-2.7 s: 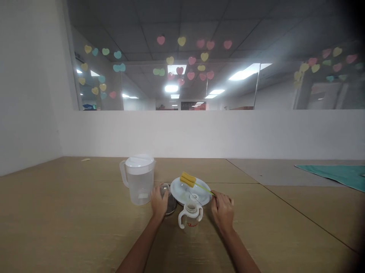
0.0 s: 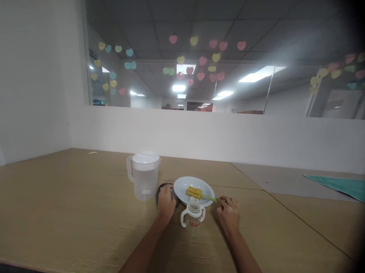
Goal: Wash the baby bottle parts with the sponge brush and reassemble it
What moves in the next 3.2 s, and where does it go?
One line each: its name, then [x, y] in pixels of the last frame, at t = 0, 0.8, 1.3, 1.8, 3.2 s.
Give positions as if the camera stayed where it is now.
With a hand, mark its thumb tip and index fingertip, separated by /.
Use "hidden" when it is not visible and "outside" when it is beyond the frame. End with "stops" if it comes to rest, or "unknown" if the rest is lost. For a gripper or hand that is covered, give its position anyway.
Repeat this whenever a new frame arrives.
yellow sponge brush with green handle: [201, 196] [198, 196] [201, 192] [205, 189] [211, 186]
white bottle collar ring: [193, 200] [189, 197] [178, 184] [171, 194] [169, 202]
clear baby bottle with white handles: [194, 216] [194, 216] [194, 216] [194, 216] [201, 213]
left hand: [169, 197]/[174, 188] [188, 199]/[191, 194] [177, 190]/[176, 182] [173, 198]/[173, 192] [205, 217]/[200, 197]
right hand: [222, 205]/[216, 200] [220, 205]/[214, 203] [223, 203]/[220, 206] [225, 202]/[222, 204] [229, 202]/[224, 200]

